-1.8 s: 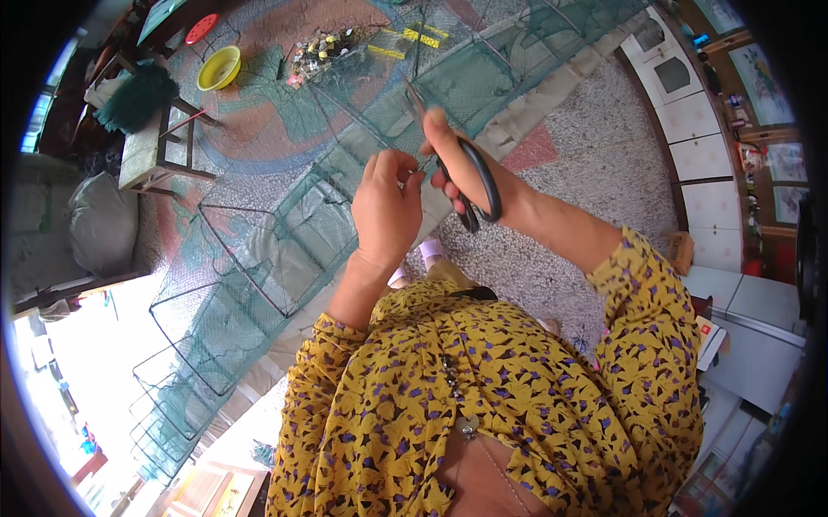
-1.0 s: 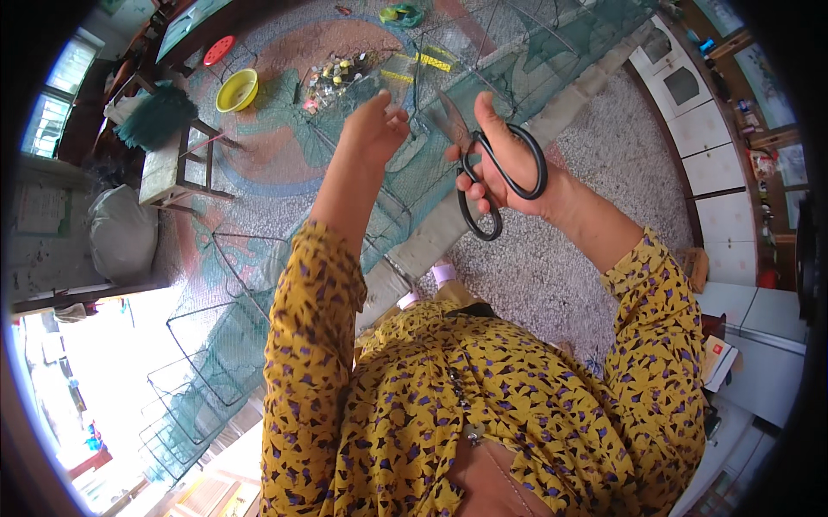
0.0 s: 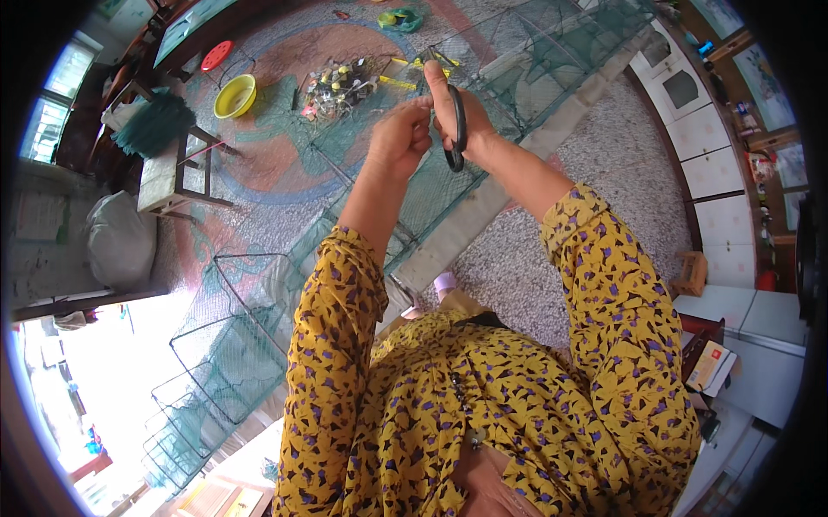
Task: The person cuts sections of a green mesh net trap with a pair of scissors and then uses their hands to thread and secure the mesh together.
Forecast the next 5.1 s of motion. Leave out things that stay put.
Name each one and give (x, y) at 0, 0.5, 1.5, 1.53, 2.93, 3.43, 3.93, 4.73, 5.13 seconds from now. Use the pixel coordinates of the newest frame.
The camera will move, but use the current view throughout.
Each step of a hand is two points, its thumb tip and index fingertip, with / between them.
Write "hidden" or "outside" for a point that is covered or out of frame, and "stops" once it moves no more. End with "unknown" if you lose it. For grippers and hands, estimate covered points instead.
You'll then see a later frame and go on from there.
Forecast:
large black-handled scissors: (448, 110) (447, 125) (449, 240) (457, 236) (404, 208) (370, 205) (322, 213) (274, 219) (267, 229)
left hand: (426, 103)/(431, 102) (348, 75)/(361, 66) (261, 349)/(256, 334) (268, 347)/(263, 332) (305, 323)/(302, 321) (308, 325)/(306, 322) (312, 327)/(308, 325) (307, 331)/(304, 329) (300, 340)/(296, 338)
right hand: (429, 65)/(427, 114) (454, 81)/(429, 127) (457, 230)/(451, 253) (468, 223)/(462, 246) (397, 244)/(414, 213) (334, 218)/(382, 213) (284, 229)/(338, 217) (235, 243)/(285, 221) (232, 255)/(276, 229)

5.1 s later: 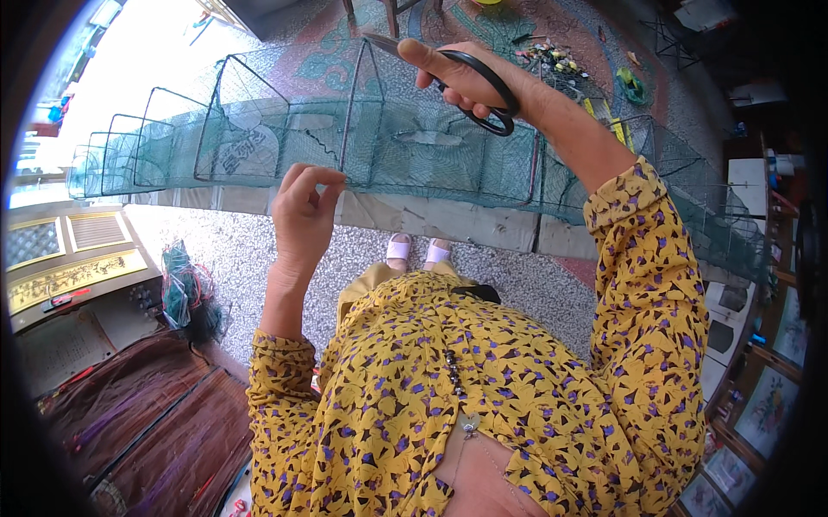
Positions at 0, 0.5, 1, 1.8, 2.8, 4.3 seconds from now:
large black-handled scissors: (440, 75) (541, 120) (569, 268) (561, 215) (605, 196) (593, 170)
left hand: (337, 185)/(339, 179) (387, 176)/(387, 173) (496, 194)/(497, 179) (500, 211)/(502, 204) (582, 129)/(576, 133) (596, 140)/(599, 143)
right hand: (407, 53)/(431, 86) (571, 74)/(517, 133) (628, 257)/(533, 263) (599, 186)/(537, 195) (648, 172)/(582, 185) (624, 130)/(580, 146)

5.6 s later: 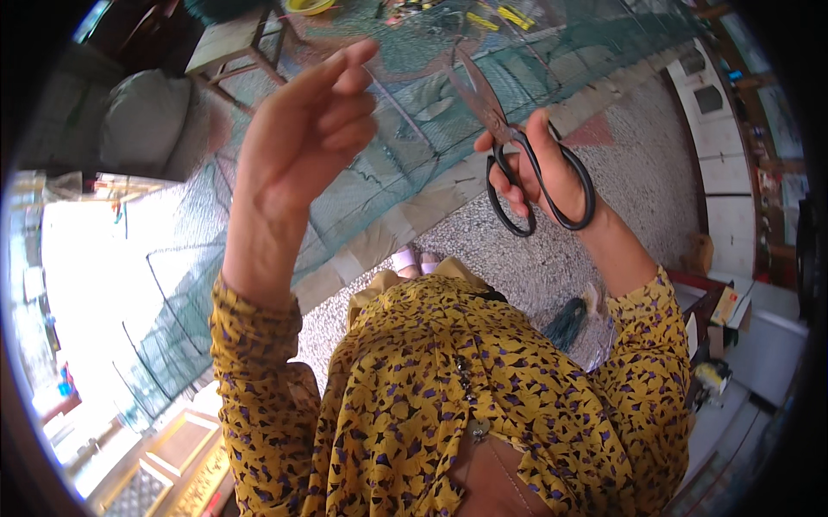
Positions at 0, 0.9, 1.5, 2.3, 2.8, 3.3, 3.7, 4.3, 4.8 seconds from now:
large black-handled scissors: (508, 142) (435, 200) (539, 163) (518, 173) (473, 158) (416, 145) (371, 138) (313, 133) (304, 134)
left hand: (334, 58)/(376, 48) (239, 278)/(244, 257) (299, 254)/(299, 242) (306, 264)/(304, 261) (304, 268)/(303, 264) (315, 264)/(313, 261) (319, 264)/(318, 262) (319, 264)/(316, 262) (308, 268)/(304, 268)
right hand: (543, 108)/(480, 151) (446, 176)/(429, 212) (562, 147)/(526, 176) (507, 200)/(516, 182) (462, 193)/(469, 165) (378, 135)/(418, 159) (327, 134)/(376, 151) (254, 144)/(318, 140) (246, 150)/(305, 143)

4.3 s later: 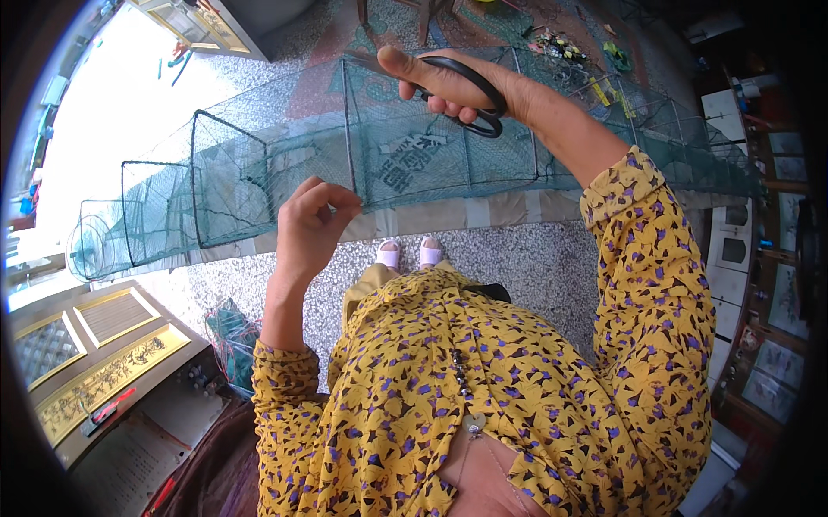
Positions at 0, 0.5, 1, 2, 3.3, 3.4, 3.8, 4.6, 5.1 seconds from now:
large black-handled scissors: (427, 84) (416, 81) (469, 98) (528, 283) (565, 224) (564, 215) (567, 169) (576, 159) (589, 278)
left hand: (353, 208)/(352, 204) (339, 208)/(337, 205) (385, 211)/(386, 209) (476, 212)/(476, 199) (514, 112)/(515, 123) (523, 103)/(521, 113) (551, 121)/(547, 122) (566, 119)/(571, 120) (536, 50)/(549, 49)
right hand: (387, 56)/(417, 98) (372, 58)/(403, 94) (432, 64)/(442, 108) (576, 266)/(494, 284) (613, 198)/(538, 210) (611, 192)/(535, 210) (608, 126)/(547, 151) (597, 110)/(564, 143) (592, 286)/(569, 268)

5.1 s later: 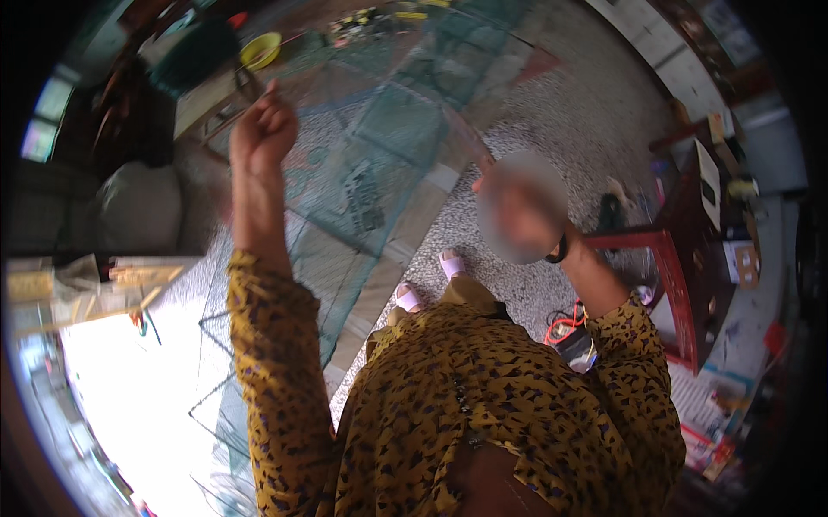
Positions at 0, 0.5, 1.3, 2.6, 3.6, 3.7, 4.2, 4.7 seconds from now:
large black-handled scissors: (498, 181) (560, 236) (670, 231) hidden hidden hidden hidden hidden
left hand: (266, 97)/(272, 82) (199, 147)/(215, 133) (383, 136)/(397, 126) (288, 257)/(275, 248) (336, 232)/(331, 231) (358, 193)/(344, 199) (301, 214)/(295, 215) (270, 255)/(248, 250)
right hand: (505, 188)/(478, 191) (549, 235)/(556, 228) (664, 237)/(674, 237) (371, 227)/(316, 202) (335, 193)/(310, 197) (321, 111)/(287, 126) (319, 165)/(318, 171) (265, 153)/(251, 174)

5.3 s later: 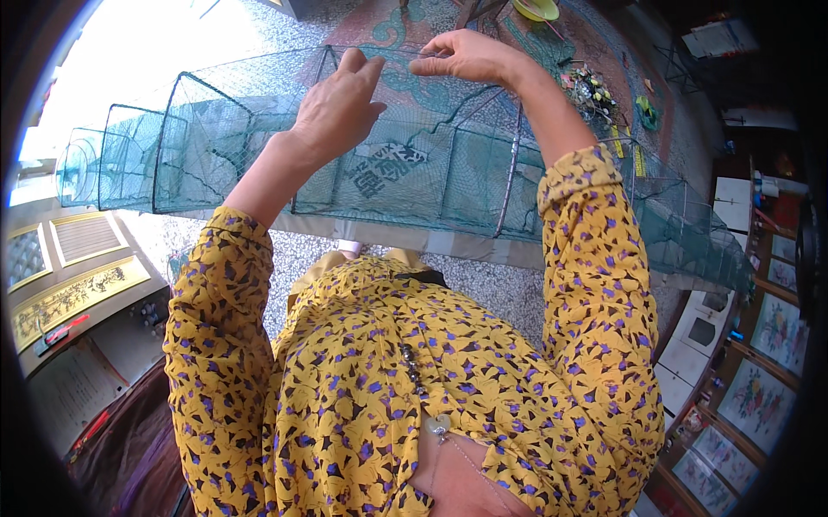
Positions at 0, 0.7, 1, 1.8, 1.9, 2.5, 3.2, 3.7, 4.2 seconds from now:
left hand: (378, 101)/(380, 58) (290, 87)/(308, 62) (289, 171)/(307, 155) (333, 209)/(374, 172) (332, 201)/(372, 168) (406, 129)/(438, 116) (448, 100)/(445, 97) (396, 114)/(398, 115) (380, 118)/(381, 117)
right hand: (412, 72)/(423, 56) (439, 65)/(422, 33) (345, 120)/(348, 102) (369, 101)/(366, 105) (410, 116)/(402, 114) (537, 226)/(529, 215) (527, 227)/(520, 219) (422, 172)/(419, 136) (397, 189)/(401, 178)

